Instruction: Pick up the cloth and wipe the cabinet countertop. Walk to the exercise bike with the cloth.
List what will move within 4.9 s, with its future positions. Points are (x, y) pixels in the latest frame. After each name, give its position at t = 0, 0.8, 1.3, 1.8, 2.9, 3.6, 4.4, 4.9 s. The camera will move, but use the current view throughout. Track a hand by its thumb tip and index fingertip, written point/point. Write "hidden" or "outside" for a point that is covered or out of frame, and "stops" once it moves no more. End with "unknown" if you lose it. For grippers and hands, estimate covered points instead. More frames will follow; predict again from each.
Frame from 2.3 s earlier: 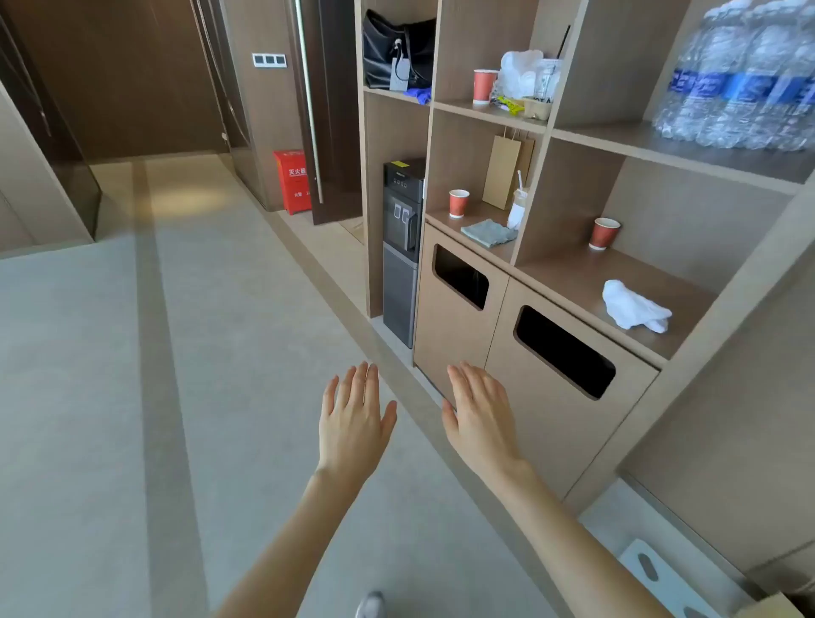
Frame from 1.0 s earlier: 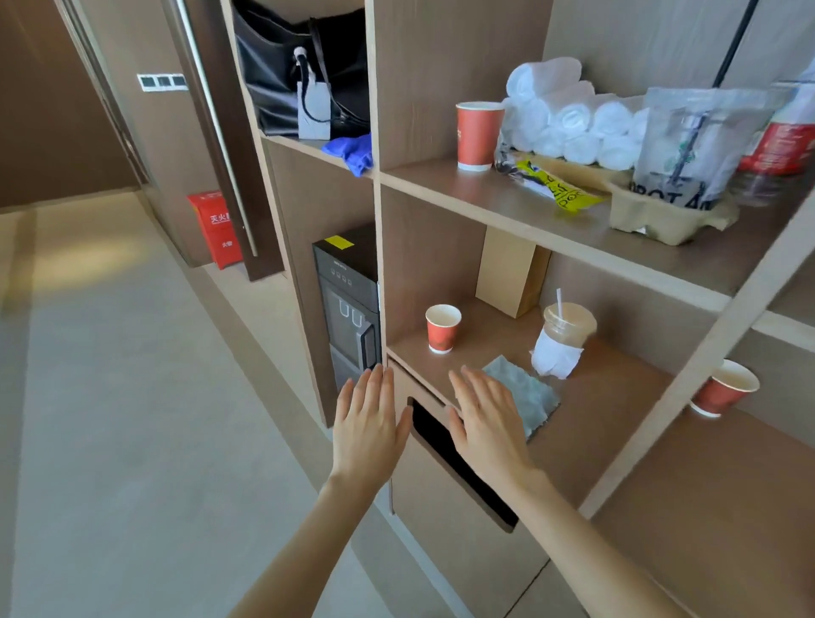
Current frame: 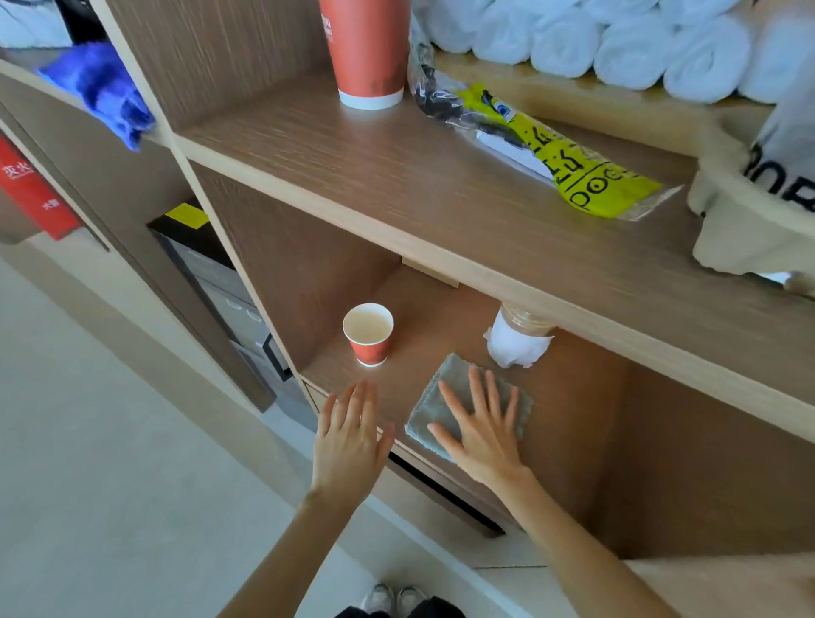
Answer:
grey-green cleaning cloth: (463, 405) (439, 413) (314, 393) outside hidden hidden hidden hidden
left hand: (391, 420)/(365, 398) (363, 435)/(338, 416) (250, 440)/(216, 427) outside unknown
right hand: (432, 426)/(444, 383) (442, 432)/(437, 409) (325, 393)/(320, 379) outside unknown

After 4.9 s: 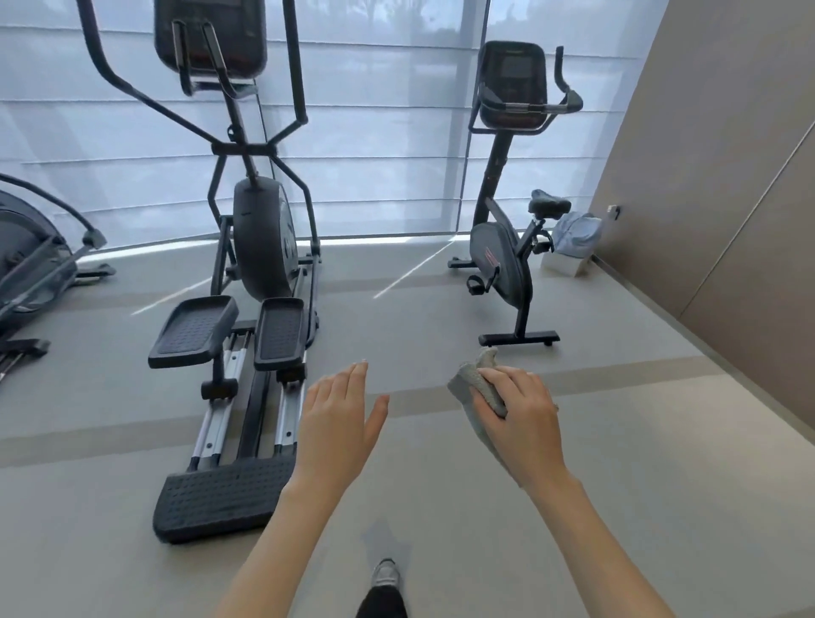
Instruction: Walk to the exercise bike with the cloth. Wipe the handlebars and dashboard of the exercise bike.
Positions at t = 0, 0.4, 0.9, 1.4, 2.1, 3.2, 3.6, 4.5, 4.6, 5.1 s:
grey-green cleaning cloth: (474, 389) (457, 248) (449, 181) (431, 155) (416, 124) (440, 92) (463, 71) (494, 49) stops
left hand: (383, 395)/(360, 371) (400, 248)/(385, 243) (414, 188)/(405, 178) (406, 160)/(398, 153) (399, 128)/(394, 122) (432, 90)/(434, 89) (459, 74)/(464, 70) (480, 64)/(484, 56) stops
right hand: (478, 395)/(483, 375) (458, 254)/(463, 241) (449, 184)/(453, 176) (432, 157)/(434, 150) (418, 126)/(419, 121) (439, 91)/(443, 90) (462, 69)/(467, 67) (494, 42)/(497, 44) (493, 42)/(496, 44) (490, 54)/(494, 47)

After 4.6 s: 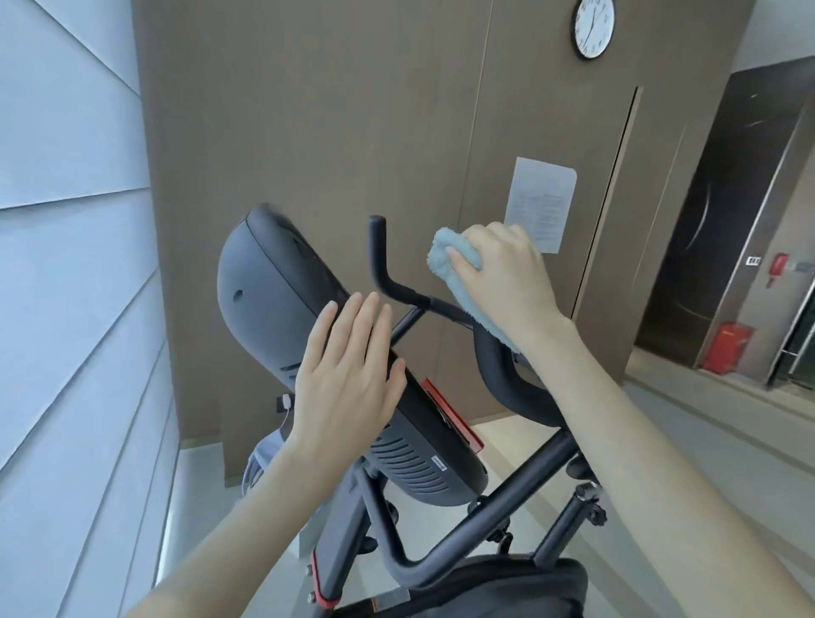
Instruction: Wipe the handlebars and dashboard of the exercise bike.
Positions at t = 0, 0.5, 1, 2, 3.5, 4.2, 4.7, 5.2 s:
grey-green cleaning cloth: (453, 265) (465, 268) (467, 269) (472, 301) (454, 270) (456, 264) (474, 317) (461, 286)
left hand: (386, 346)/(369, 302) (383, 353)/(372, 309) (384, 355)/(373, 313) (381, 356)/(373, 318) (383, 355)/(373, 324) (385, 355)/(377, 334) stops
right hand: (461, 245)/(470, 250) (481, 294)/(473, 264) (482, 299)/(471, 264) (477, 347)/(477, 300) (462, 264)/(469, 246) (463, 260)/(471, 234) (474, 352)/(496, 304) (467, 268)/(489, 219)

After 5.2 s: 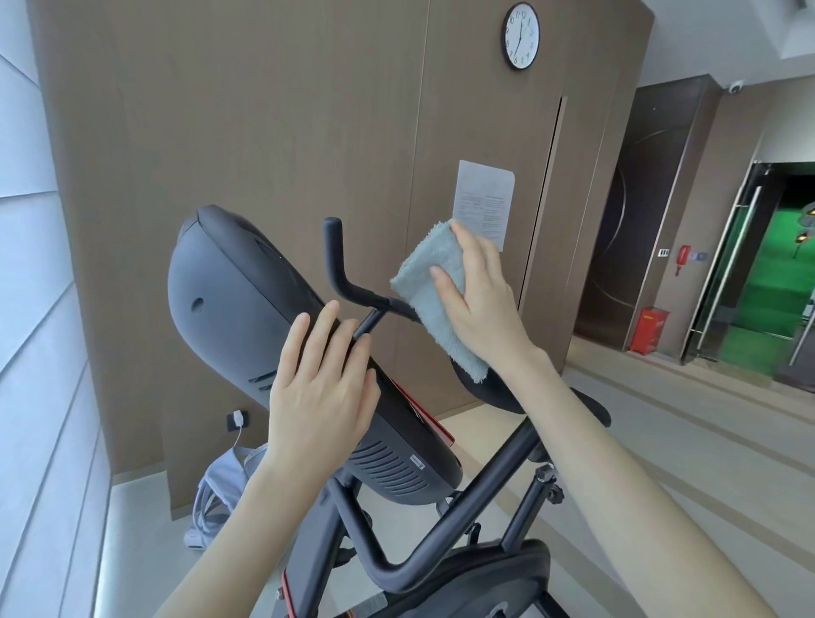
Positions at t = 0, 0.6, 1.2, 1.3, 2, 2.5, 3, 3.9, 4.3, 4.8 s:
grey-green cleaning cloth: (429, 283) (435, 314) (415, 282) (422, 279) (435, 320) (442, 319) (429, 237) (467, 317) (453, 262) (440, 253)
right hand: (435, 264)/(453, 214) (437, 305)/(467, 251) (423, 268)/(434, 256) (425, 281)/(432, 265) (439, 332)/(443, 289) (444, 330)/(477, 274) (445, 209)/(439, 203) (461, 336)/(487, 290) (459, 240)/(475, 197) (451, 241)/(449, 223)

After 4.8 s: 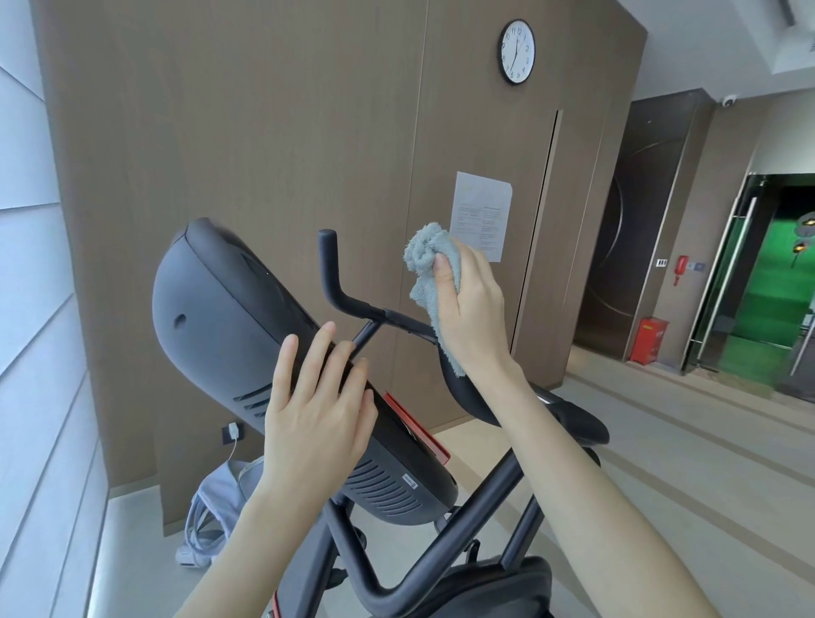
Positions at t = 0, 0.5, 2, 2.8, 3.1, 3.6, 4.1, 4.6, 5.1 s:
grey-green cleaning cloth: (430, 268) (452, 330) (445, 300) (497, 403) (475, 397) (498, 319) (457, 358) (516, 402) (456, 378)
left hand: (354, 380)/(343, 366) (355, 380)/(344, 366) (406, 373)/(394, 319) (462, 395)/(453, 341) (461, 395)/(456, 340) (456, 379)/(454, 323) (438, 378)/(436, 318) (456, 382)/(452, 332) (429, 413)/(429, 353)
right hand: (441, 257)/(439, 238) (449, 336)/(480, 291) (452, 289)/(472, 245) (511, 419)/(497, 381) (482, 400)/(469, 362) (510, 323)/(495, 288) (470, 346)/(444, 327) (526, 402)/(506, 384) (442, 401)/(471, 344)

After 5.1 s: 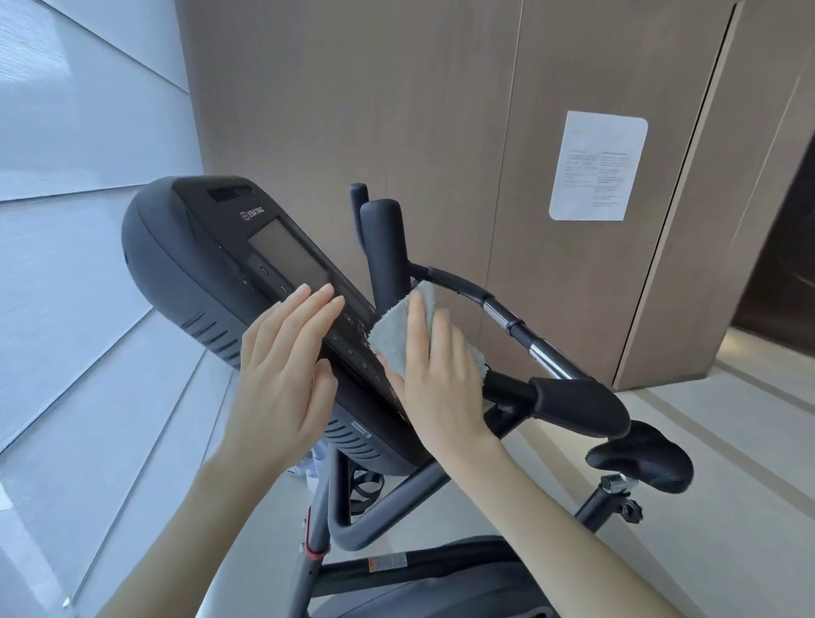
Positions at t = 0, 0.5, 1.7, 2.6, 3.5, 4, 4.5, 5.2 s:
grey-green cleaning cloth: (402, 334) (507, 364) (511, 284) (471, 360) (464, 366) (509, 346) (518, 391) (506, 391)
left hand: (315, 359)/(336, 300) (393, 368)/(403, 322) (404, 362)/(406, 310) (400, 361)/(400, 313) (414, 374)/(410, 322) (461, 395)/(452, 351) (470, 422)/(460, 368) (477, 413)/(469, 361)
right hand: (386, 356)/(424, 299) (510, 379)/(505, 338) (539, 225)/(514, 223) (497, 377)/(470, 342) (508, 406)/(470, 351) (518, 370)/(496, 330) (561, 409)/(523, 406) (534, 403)/(506, 374)

